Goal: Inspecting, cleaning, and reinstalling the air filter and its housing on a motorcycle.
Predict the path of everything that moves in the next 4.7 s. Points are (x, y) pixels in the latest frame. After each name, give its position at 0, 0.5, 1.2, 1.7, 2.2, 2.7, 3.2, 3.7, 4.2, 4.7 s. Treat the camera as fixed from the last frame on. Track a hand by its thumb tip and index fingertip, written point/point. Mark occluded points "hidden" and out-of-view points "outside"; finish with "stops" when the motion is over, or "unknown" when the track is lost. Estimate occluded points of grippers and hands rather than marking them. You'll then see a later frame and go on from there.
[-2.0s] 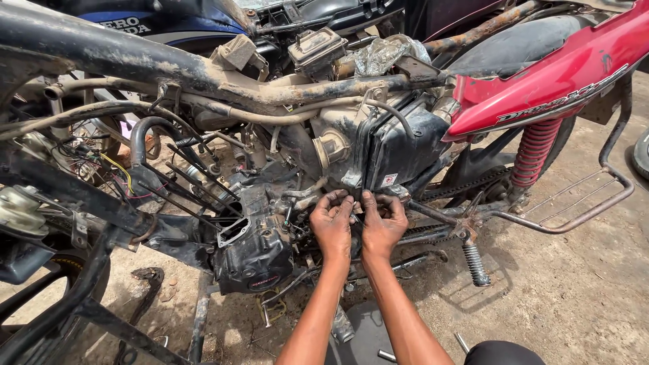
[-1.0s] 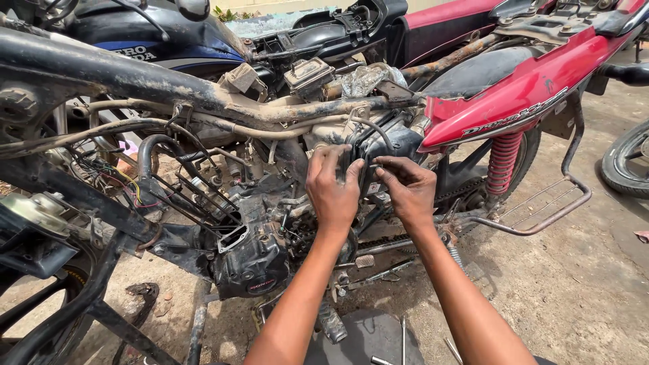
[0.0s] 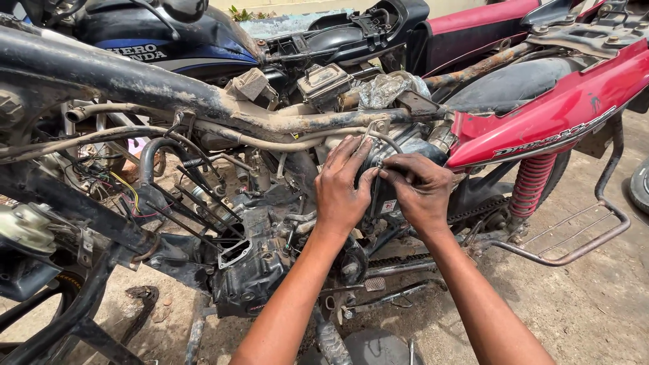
green-handled screwdriver: outside outside outside outside outside outside (468, 363) (444, 280) (469, 272) (451, 298)
left hand: (373, 169)/(368, 140) (375, 168)/(381, 143) (373, 171)/(377, 143) (375, 171)/(377, 143) (374, 170)/(377, 143) (399, 226)/(411, 203) (428, 341)/(421, 322) (420, 317)/(419, 309) (421, 300)/(420, 289) (402, 242)/(405, 242)
right hand: (382, 172)/(387, 160) (378, 160)/(386, 159) (377, 165)/(387, 158) (379, 167)/(386, 158) (376, 163)/(384, 155) (410, 246)/(417, 239) (444, 343)/(447, 339) (467, 315)/(472, 292) (484, 302)/(480, 298) (493, 326)/(493, 317)

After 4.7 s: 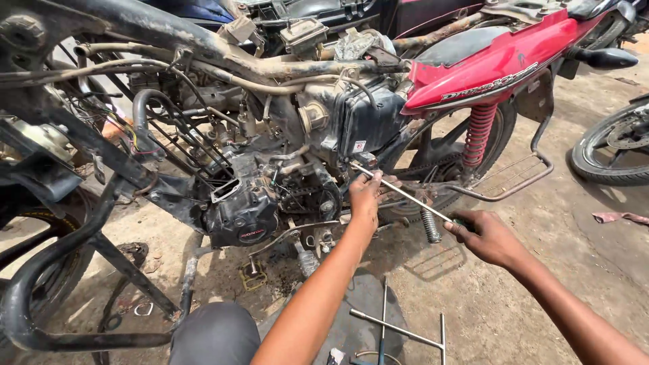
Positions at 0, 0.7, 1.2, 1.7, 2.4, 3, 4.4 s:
green-handled screwdriver: (416, 202) (432, 192) (431, 191) (442, 185) (442, 187) (454, 188) (446, 191)
left hand: (380, 171)/(383, 173) (384, 166)/(386, 168) (382, 168)/(384, 170) (387, 166)/(391, 166) (412, 173)/(412, 175) (399, 170)/(407, 175) (400, 169)/(405, 171)
right hand: (447, 225)/(449, 223) (461, 213)/(469, 203) (460, 214)/(467, 204) (466, 209)/(471, 198) (459, 218)/(475, 202) (480, 224)/(487, 200) (508, 202)/(494, 201)

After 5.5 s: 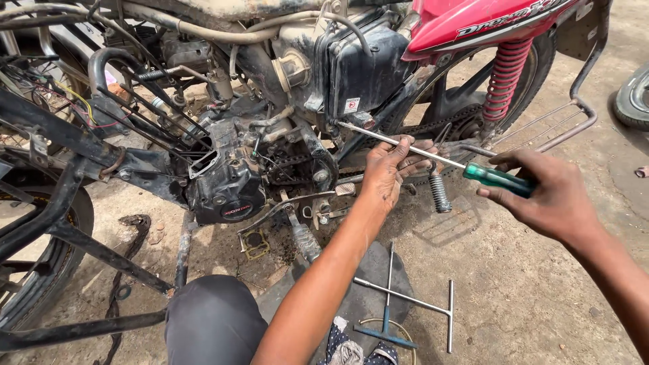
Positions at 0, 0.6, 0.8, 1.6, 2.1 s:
left hand: (405, 136)/(413, 140) (400, 131)/(406, 138) (387, 128)/(401, 136) (384, 128)/(400, 136) (375, 129)/(390, 136)
right hand: (491, 175)/(492, 171) (494, 196)/(492, 168) (497, 182)/(483, 186) (487, 192)/(493, 183) (466, 189)/(489, 179)

